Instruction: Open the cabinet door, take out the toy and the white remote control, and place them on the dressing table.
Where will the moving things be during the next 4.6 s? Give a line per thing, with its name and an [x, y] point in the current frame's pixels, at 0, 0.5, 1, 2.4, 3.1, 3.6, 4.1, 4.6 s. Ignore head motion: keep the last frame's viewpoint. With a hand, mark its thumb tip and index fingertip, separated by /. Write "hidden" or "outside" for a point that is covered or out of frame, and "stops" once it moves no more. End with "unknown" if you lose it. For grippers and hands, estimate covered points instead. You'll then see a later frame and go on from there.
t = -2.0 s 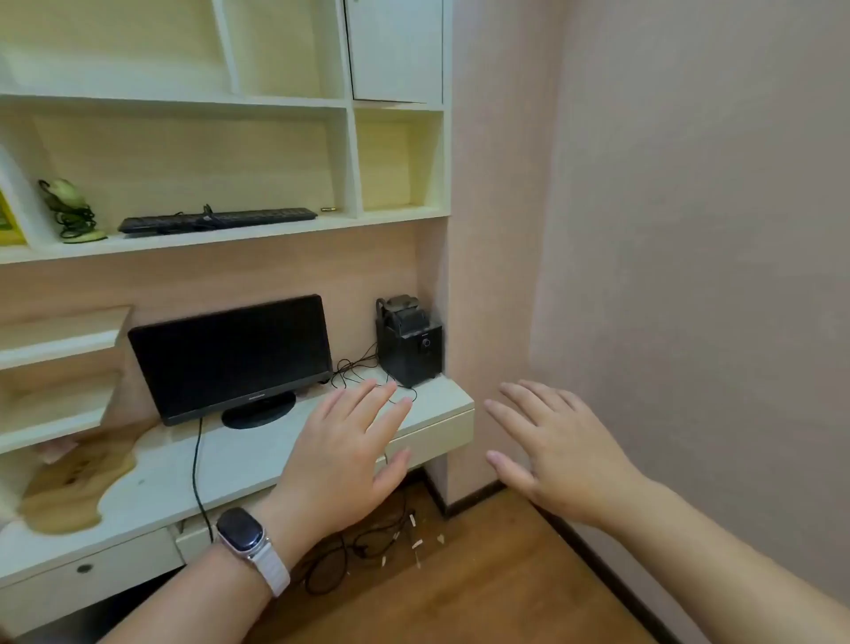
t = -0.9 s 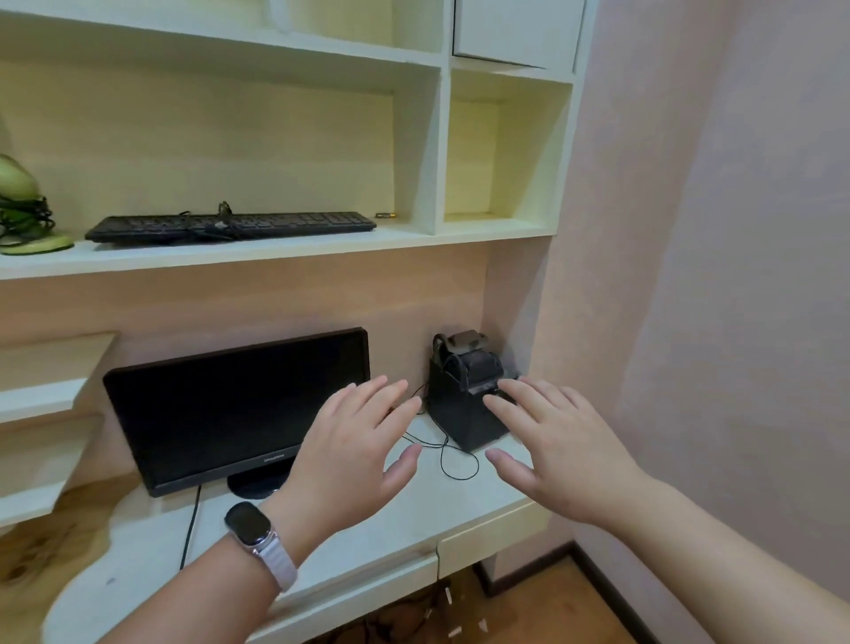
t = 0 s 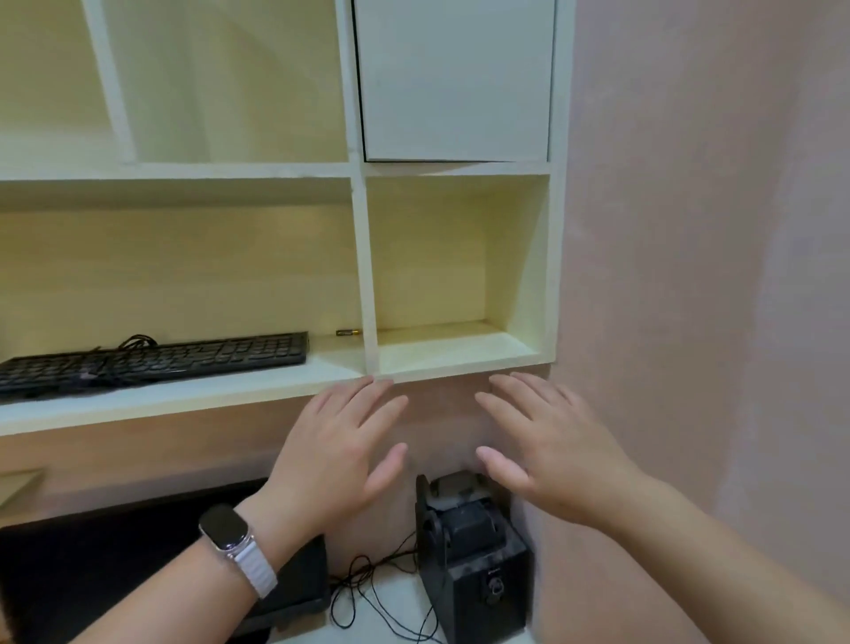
white cabinet door: [456, 77] [456, 77] [456, 77] outside outside stops
white and purple toy bubble gun: hidden hidden hidden [449, 68] [449, 68] [449, 68] [452, 94] [469, 92]
wide flat white remote (power bank style): hidden hidden hidden [479, 144] [479, 144] [479, 144] [461, 141] [458, 143]
left hand: [399, 445]/[396, 402] [369, 272]/[370, 237] [369, 223]/[369, 191] [421, 226]/[436, 195] [424, 225]/[439, 197] [438, 140]/[444, 108] [440, 130]/[435, 100] [445, 99]/[444, 93]
right hand: [485, 449]/[488, 403] [411, 266]/[418, 226] [387, 168]/[369, 126] [540, 92]/[549, 73] [646, 130]/[658, 119] [483, 149]/[486, 136] [455, 151]/[460, 151] [449, 143]/[451, 141]

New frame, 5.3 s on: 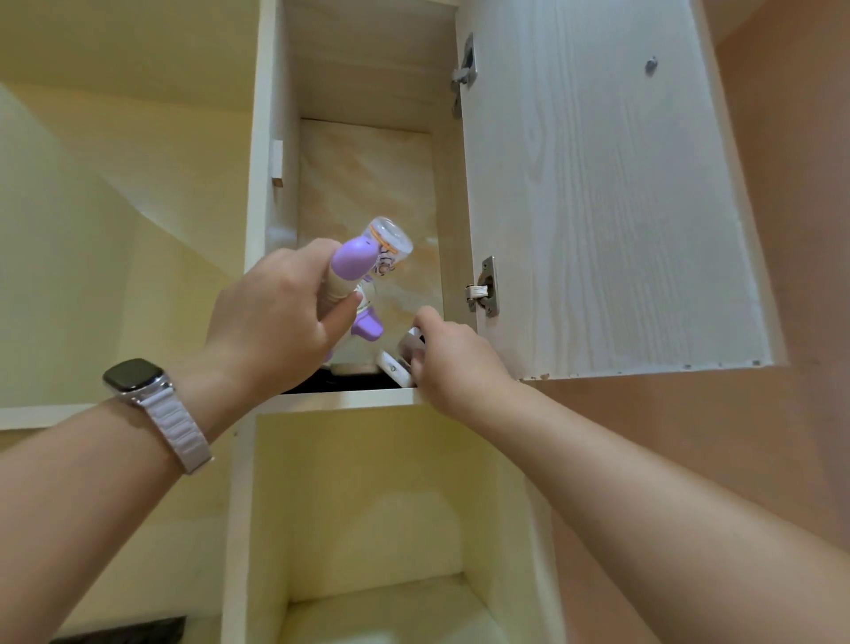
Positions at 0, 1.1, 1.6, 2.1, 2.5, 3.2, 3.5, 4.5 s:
white and purple toy bubble gun: [353, 295] [316, 355] outside outside hidden hidden hidden hidden
wide flat white remote (power bank style): [413, 344] [472, 443] [481, 617] outside hidden hidden hidden hidden
left hand: [356, 291]/[350, 263] [323, 374]/[318, 337] [317, 574]/[314, 536] outside outside unknown
right hand: [421, 349]/[420, 341] [462, 449]/[484, 440] [468, 630]/[485, 580] outside unknown

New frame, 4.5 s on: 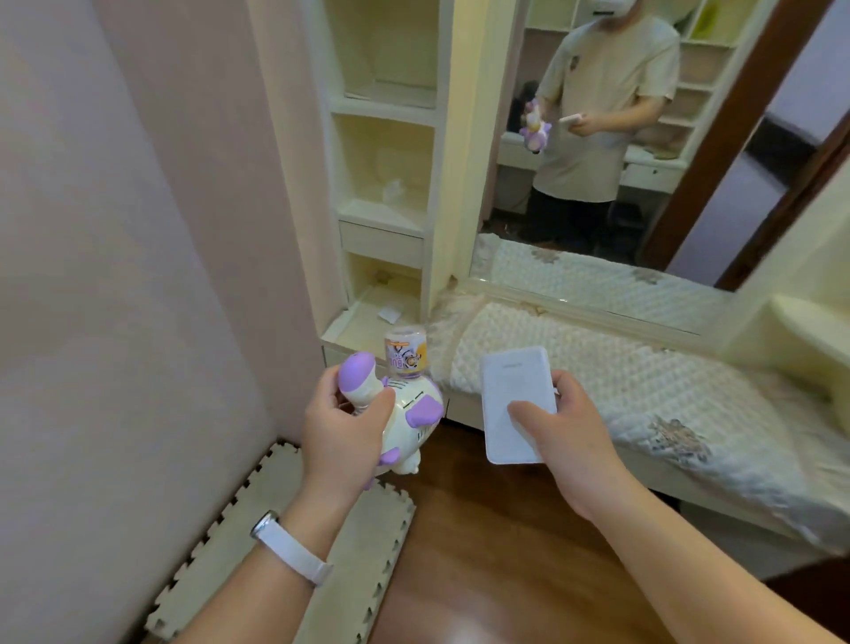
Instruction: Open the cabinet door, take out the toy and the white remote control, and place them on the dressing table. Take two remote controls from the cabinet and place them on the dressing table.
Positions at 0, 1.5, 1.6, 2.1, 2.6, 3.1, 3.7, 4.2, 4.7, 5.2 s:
white and purple toy bubble gun: [402, 413] [513, 281] [507, 283] [495, 295] [489, 306] [491, 303] [494, 304] [494, 304] hidden hidden
wide flat white remote (power bank style): [517, 405] [562, 297] [555, 302] [532, 314] [527, 319] [528, 318] [528, 318] [528, 318] hidden hidden
left hand: [388, 390]/[373, 376] [508, 271]/[502, 263] [503, 273]/[496, 267] [485, 285]/[474, 281] [476, 301]/[460, 292] [473, 301]/[463, 295] [503, 312]/[487, 306] [473, 359]/[445, 351] outside unknown
right hand: [514, 403]/[523, 381] [562, 298]/[567, 292] [555, 302]/[560, 297] [533, 315]/[538, 313] [529, 319]/[533, 319] [539, 315]/[542, 313] [545, 304]/[539, 307] [505, 335]/[489, 331] [370, 572]/[335, 546] outside

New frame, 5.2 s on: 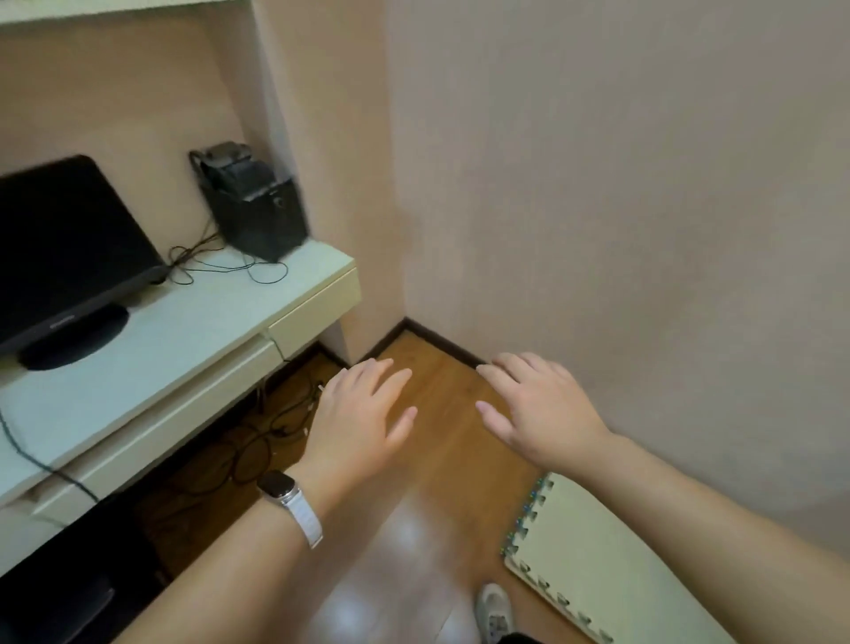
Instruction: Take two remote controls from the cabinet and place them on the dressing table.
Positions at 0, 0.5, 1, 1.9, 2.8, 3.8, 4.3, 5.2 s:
left hand: [410, 408]/[403, 372] [343, 301]/[333, 281] [273, 203]/[257, 188] outside outside outside outside outside
right hand: [482, 405]/[489, 377] [394, 283]/[396, 269] [322, 188]/[315, 177] outside outside outside outside outside

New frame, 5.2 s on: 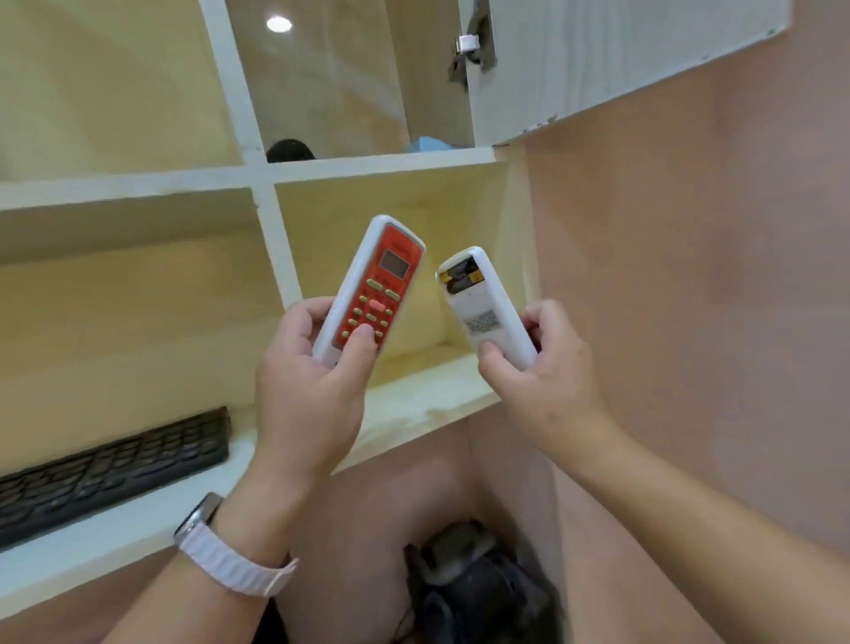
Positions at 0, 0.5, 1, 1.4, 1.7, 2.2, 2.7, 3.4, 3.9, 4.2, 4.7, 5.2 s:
red-faced remote control: [372, 295] [418, 512] outside hidden hidden hidden hidden hidden hidden hidden hidden hidden
white remote with exposed batteries: [485, 309] [590, 565] hidden hidden hidden hidden hidden hidden hidden hidden hidden hidden
left hand: [369, 322]/[357, 303] [405, 543]/[384, 526] outside unknown
right hand: [485, 345]/[509, 339] [585, 589]/[614, 592] unknown

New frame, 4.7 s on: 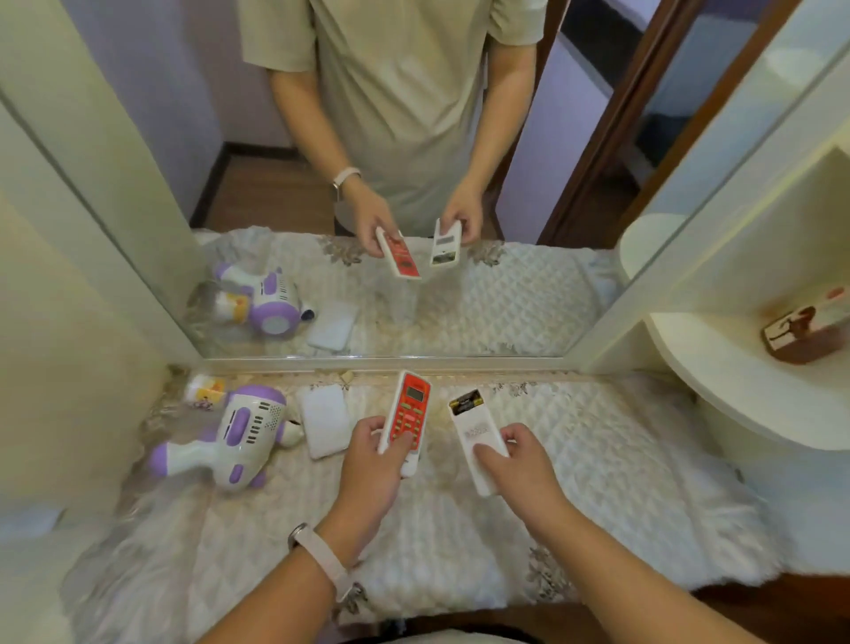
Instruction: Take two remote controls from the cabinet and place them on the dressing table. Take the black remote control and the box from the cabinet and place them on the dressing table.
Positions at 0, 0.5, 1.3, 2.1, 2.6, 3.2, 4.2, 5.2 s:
red-faced remote control: [406, 421] [380, 404] [386, 399] [386, 399] [386, 399] hidden hidden hidden
white remote with exposed batteries: [478, 440] [434, 415] [424, 413] [424, 413] [424, 413] hidden hidden hidden
left hand: [409, 430]/[396, 421] [380, 410]/[375, 408] [378, 424]/[366, 404] [380, 532]/[343, 504] outside unknown
right hand: [479, 448]/[493, 446] [434, 418]/[444, 418] [435, 421]/[437, 406] [438, 490]/[413, 452] outside unknown

